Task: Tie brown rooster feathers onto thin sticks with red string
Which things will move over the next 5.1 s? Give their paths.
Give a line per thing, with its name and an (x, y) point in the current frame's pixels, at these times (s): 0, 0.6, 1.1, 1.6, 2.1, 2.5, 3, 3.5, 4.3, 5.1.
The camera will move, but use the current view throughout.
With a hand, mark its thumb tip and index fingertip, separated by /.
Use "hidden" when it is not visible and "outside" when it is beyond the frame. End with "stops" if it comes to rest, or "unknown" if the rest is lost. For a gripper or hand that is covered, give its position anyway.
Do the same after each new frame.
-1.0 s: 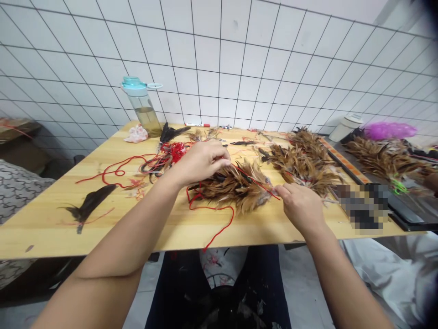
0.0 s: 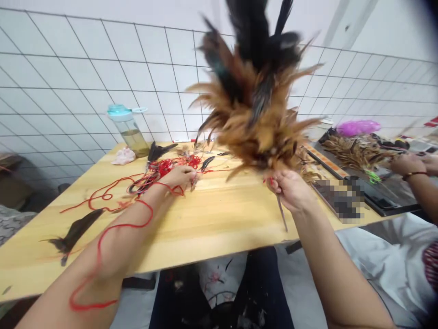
feather duster on a thin stick: (257, 105) (234, 129) (229, 129) (232, 141) (222, 136) (216, 142) (210, 147) (207, 146) (215, 147) (218, 149)
long red string: (140, 219) (176, 207) (208, 226) (213, 227) (211, 231) (209, 234) (204, 238) (205, 243) (206, 237) (207, 236)
left hand: (198, 172)/(195, 175) (228, 185)/(235, 178) (236, 188)/(235, 196) (216, 172)/(213, 186) unknown
right hand: (267, 173)/(271, 181) (242, 178)/(242, 184) (240, 184)/(245, 192) (234, 183)/(237, 186) (230, 184)/(235, 192) (224, 173)/(227, 184) (225, 182)/(221, 187) (216, 191)/(218, 184) (216, 182)/(219, 193) (224, 180)/(225, 189)

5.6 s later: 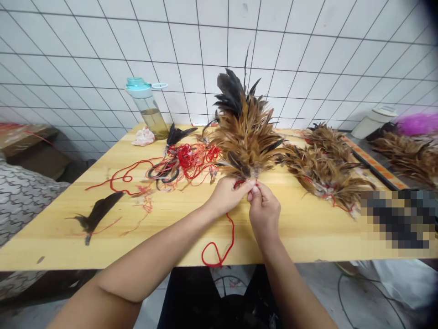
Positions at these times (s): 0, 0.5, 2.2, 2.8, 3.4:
feather duster on a thin stick: (246, 137) (248, 135) (252, 141) (249, 143) (265, 149)
long red string: (229, 247) (223, 256) (226, 252) (224, 258) (228, 256)
left hand: (254, 182)/(248, 197) (253, 185)/(252, 191) (257, 188)/(251, 200) (257, 188)/(256, 185) (264, 201)/(262, 196)
right hand: (255, 187)/(247, 193) (253, 192)/(249, 201) (258, 189)/(253, 199) (253, 193)/(256, 205) (264, 197)/(265, 211)

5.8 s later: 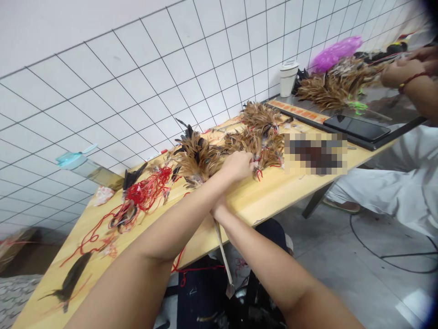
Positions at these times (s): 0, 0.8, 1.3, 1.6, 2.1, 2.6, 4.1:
feather duster on a thin stick: (199, 158) (189, 157) (182, 156) (179, 157) (170, 157) (164, 156) (185, 140)
long red string: (178, 260) (178, 260) (178, 260) (178, 260) (178, 260) (178, 260) (130, 269)
small bunch of brown feathers: (259, 151) (258, 148) (181, 184) (187, 182) (186, 177) (183, 178) (197, 165)
left hand: (252, 163)/(251, 164) (255, 155)/(253, 155) (183, 186)/(185, 183) (191, 188)/(189, 190) (190, 186)/(187, 191) (189, 188)/(186, 191) (184, 194)/(190, 197)

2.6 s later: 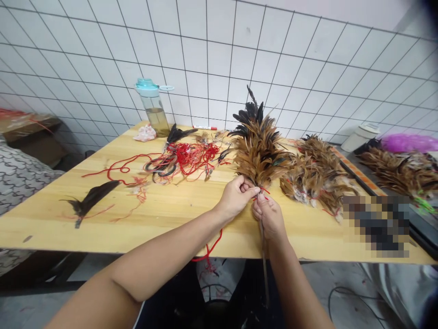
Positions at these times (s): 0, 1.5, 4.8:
feather duster on a thin stick: (256, 146) (281, 144) (231, 151)
small bunch of brown feathers: (259, 176) (275, 172) hidden
left hand: (260, 189)/(253, 190) (258, 193)/(260, 199) unknown
right hand: (259, 193)/(256, 199) (273, 189)/(270, 199) (256, 239)/(252, 259)

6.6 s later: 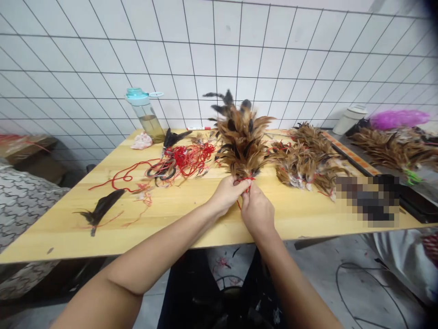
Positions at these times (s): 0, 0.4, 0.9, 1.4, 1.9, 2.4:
feather duster on a thin stick: (242, 142) (236, 139) (238, 139) (241, 141) (229, 138) (231, 141)
left hand: (253, 181)/(251, 185) (238, 177)/(237, 182) (238, 177)/(238, 177) (231, 170)/(232, 174) (239, 178)/(240, 185) (236, 179)/(236, 185)
right hand: (246, 193)/(247, 184) (240, 181)/(234, 186) (236, 174)/(241, 184) (241, 175)/(241, 181) (240, 180)/(241, 191) (237, 181)/(235, 187)

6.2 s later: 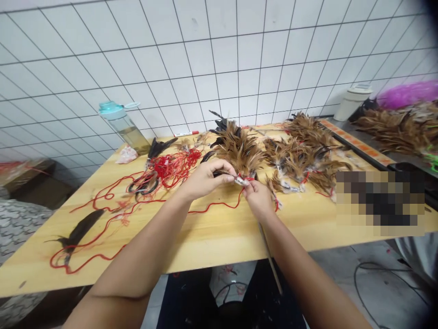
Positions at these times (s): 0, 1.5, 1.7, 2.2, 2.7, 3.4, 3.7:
feather duster on a thin stick: (236, 149) (209, 150) (215, 147) (240, 139) (215, 140) stops
long red string: (154, 205) (154, 205) (154, 205) (154, 205) (82, 220) (86, 220) (86, 221)
small bunch of brown feathers: (231, 172) (225, 176) (230, 175) (244, 172) (225, 173) (225, 176) (226, 177)
left hand: (235, 177)/(234, 175) (224, 187)/(226, 191) (228, 185)/(233, 184) (221, 183)/(221, 186) (221, 185)/(222, 189) (225, 189)/(225, 190) (226, 192)/(226, 193)
right hand: (246, 182)/(242, 190) (231, 196)/(230, 199) (235, 194)/(232, 200) (246, 191)/(242, 201) (231, 194)/(233, 193) (221, 198)/(226, 198) (229, 199)/(225, 202)

